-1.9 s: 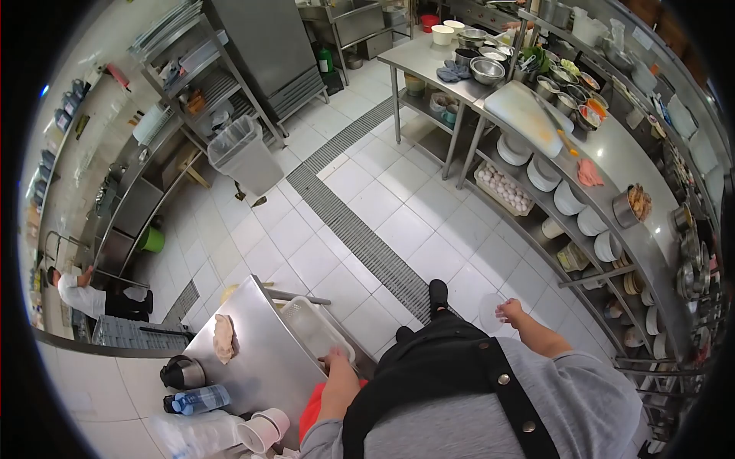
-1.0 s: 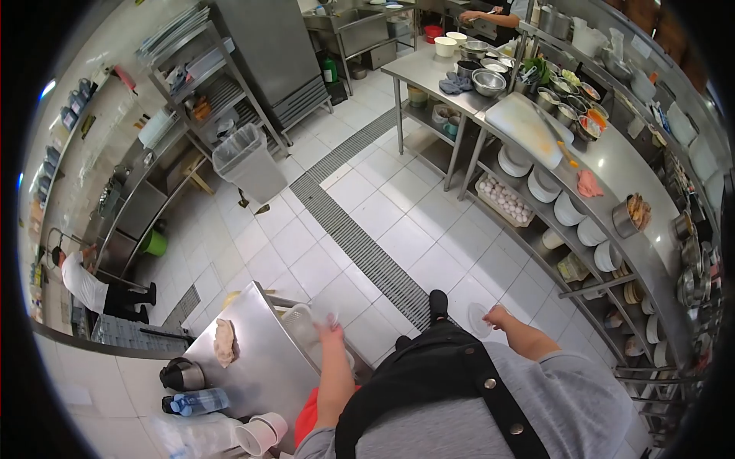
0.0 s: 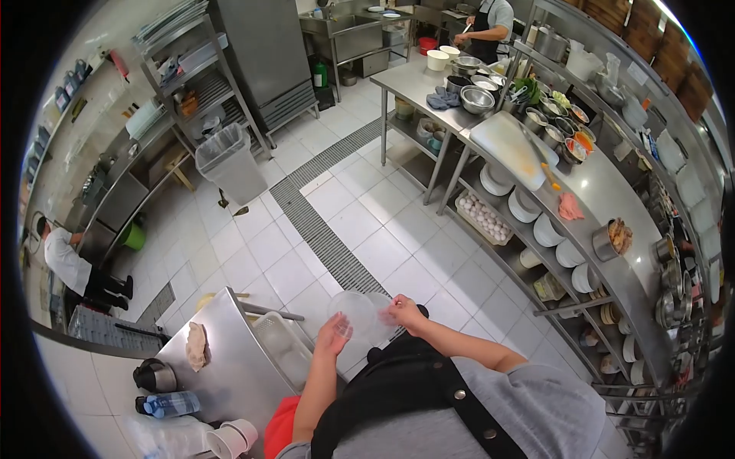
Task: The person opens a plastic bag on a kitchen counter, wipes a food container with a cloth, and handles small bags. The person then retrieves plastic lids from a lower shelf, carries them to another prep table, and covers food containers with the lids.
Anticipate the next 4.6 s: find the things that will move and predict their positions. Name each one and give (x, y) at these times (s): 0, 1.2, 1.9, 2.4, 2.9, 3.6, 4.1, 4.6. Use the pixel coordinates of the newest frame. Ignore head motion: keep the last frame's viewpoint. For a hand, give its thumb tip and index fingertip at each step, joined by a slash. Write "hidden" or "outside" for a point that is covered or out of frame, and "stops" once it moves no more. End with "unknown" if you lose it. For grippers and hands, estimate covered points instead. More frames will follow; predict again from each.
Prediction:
clear round plastic lid: (378, 318) (482, 265) (447, 206) (426, 177) (380, 112) (397, 69) (393, 71) (396, 77)
clear round plastic lid: (351, 316) (345, 275) (311, 231) (308, 196) (318, 154) (330, 109) (412, 50) (441, 58)
left hand: (338, 314)/(339, 314) (336, 277)/(338, 281) (305, 235)/(311, 238) (304, 202)/(308, 205) (303, 162)/(298, 162) (329, 105)/(328, 111) (423, 48)/(423, 50) (448, 54)/(445, 57)
right hand: (386, 309)/(392, 306) (489, 262)/(489, 264) (450, 196)/(452, 204) (426, 170)/(429, 177) (376, 110)/(384, 114) (401, 67)/(402, 70) (401, 71)/(399, 73) (403, 78)/(399, 79)

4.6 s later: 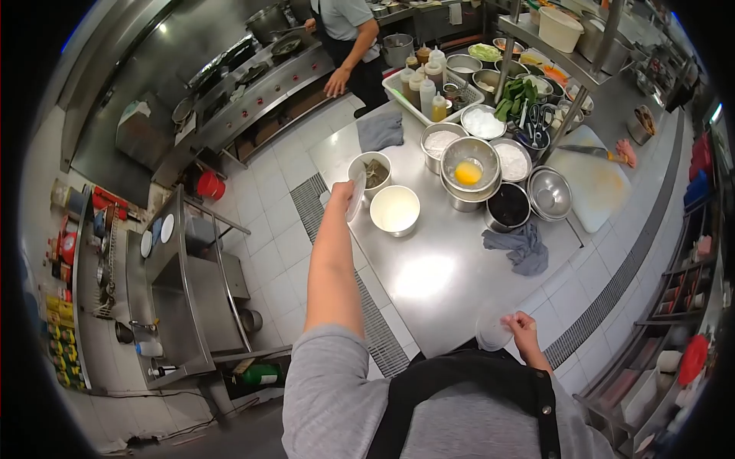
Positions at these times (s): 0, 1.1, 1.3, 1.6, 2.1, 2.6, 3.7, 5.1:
clear round plastic lid: (495, 328) (464, 246) (434, 279) (432, 280) (432, 275) (434, 272) (441, 272) (444, 277)
clear round plastic lid: (356, 195) (412, 321) (411, 340) (414, 333) (425, 329) (430, 322) (442, 336) (435, 341)
white paper food tub: (371, 173) (434, 280) (435, 281) (435, 281) (433, 277) (435, 275) (443, 276) (445, 279)
left hand: (352, 178)/(353, 186) (406, 295)/(413, 305) (396, 306)/(405, 310) (408, 302)/(412, 306) (423, 292)/(422, 298) (422, 294)/(419, 299) (452, 300)/(411, 271) (451, 304)/(416, 270)
right hand: (507, 318)/(511, 325) (461, 260)/(467, 249) (453, 299)/(454, 289) (441, 308)/(428, 284) (433, 300)/(406, 276) (431, 298)/(412, 266) (446, 248)/(446, 248) (453, 251)/(454, 251)

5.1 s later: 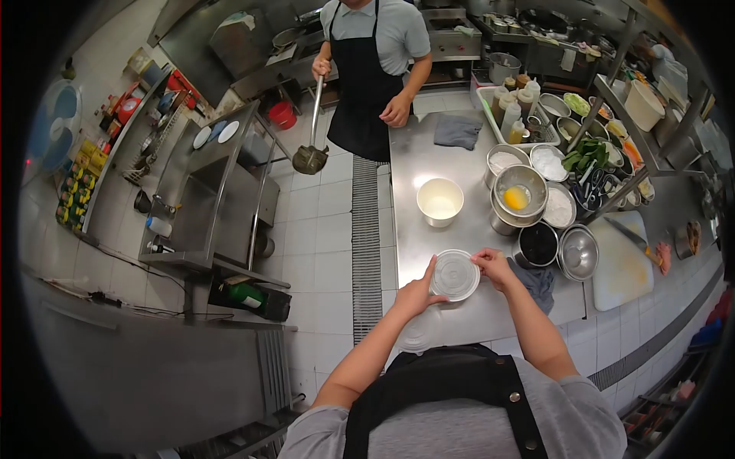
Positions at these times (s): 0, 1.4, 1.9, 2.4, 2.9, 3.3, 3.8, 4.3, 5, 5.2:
clear round plastic lid: (454, 275) (457, 292) (464, 287) (460, 288) (477, 276) (492, 281) (491, 285) stops
clear round plastic lid: (418, 327) (416, 341) (376, 342) (367, 383) (384, 362) (377, 378) (381, 352) (382, 314) (423, 298) (460, 271)
white paper food tub: (454, 278) (457, 294) (464, 289) (460, 290) (477, 278) (492, 283) stops
left hand: (448, 302)/(433, 257) (448, 315)/(437, 274) (380, 316)/(384, 318) (368, 362)/(364, 372) (379, 341)/(377, 349) (374, 362)/(367, 369) (368, 331)/(375, 340) (354, 296)/(366, 297) (394, 284)/(402, 288) (406, 272)/(410, 276)
right hand: (472, 258)/(474, 259) (481, 279)/(482, 282) (487, 286)/(490, 290) (451, 283)/(454, 258) (450, 284)/(459, 253) (466, 285)/(477, 256) (459, 292)/(471, 264) (414, 322)/(410, 289) (439, 303)/(430, 288) (473, 265)/(464, 251)

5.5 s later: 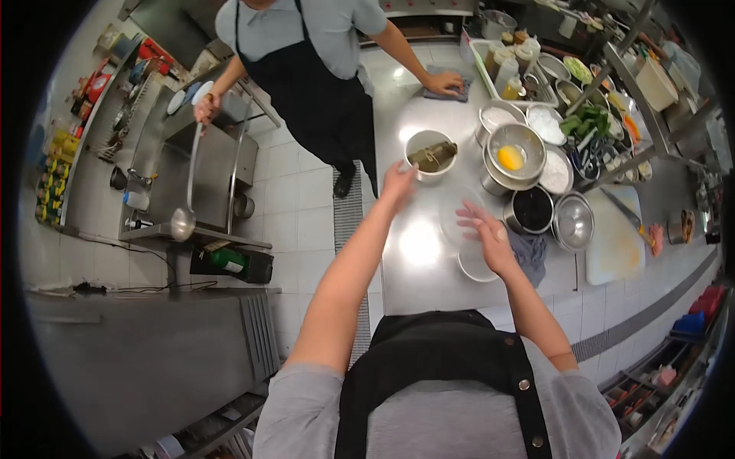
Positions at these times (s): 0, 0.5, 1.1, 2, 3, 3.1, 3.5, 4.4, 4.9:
clear round plastic lid: (462, 218) (491, 201) (412, 218) (410, 219) (417, 231) (417, 230) (421, 225) (423, 228) (426, 236)
white paper food tub: (430, 156) (414, 185) (417, 212) (410, 222) (417, 234) (417, 233) (421, 228) (425, 231) (429, 239)
left hand: (416, 169)/(406, 164) (398, 199)/(395, 189) (366, 244)/(374, 243) (393, 224)/(387, 209) (405, 229)/(399, 204) (423, 230)/(415, 201) (448, 240)/(429, 203) (450, 241)/(433, 204) (449, 247)/(434, 212)
right hand: (477, 220)/(467, 202) (499, 211)/(492, 193) (417, 242)/(400, 220) (392, 243)/(388, 203) (413, 226)/(406, 196) (424, 210)/(419, 191) (435, 209)/(435, 205) (440, 216)/(444, 213) (480, 280)/(485, 239)

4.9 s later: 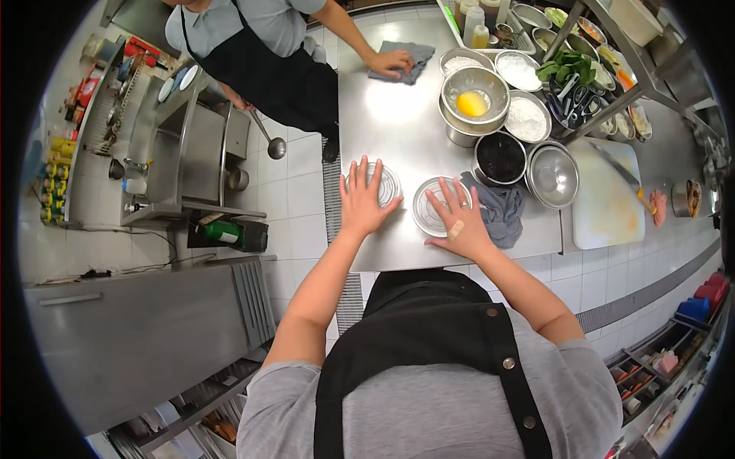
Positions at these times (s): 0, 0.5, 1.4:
clear round plastic lid: (442, 207) (439, 201) (438, 249)
clear round plastic lid: (372, 187) (371, 206) (371, 237)
white paper food tub: (442, 209) (439, 204) (437, 252)
white paper food tub: (372, 189) (371, 211) (368, 242)
left hand: (399, 199)/(379, 162) (348, 191)/(339, 179) (348, 249)/(350, 247)
right hand: (434, 234)/(433, 187) (458, 221)/(475, 204) (450, 279)/(450, 268)

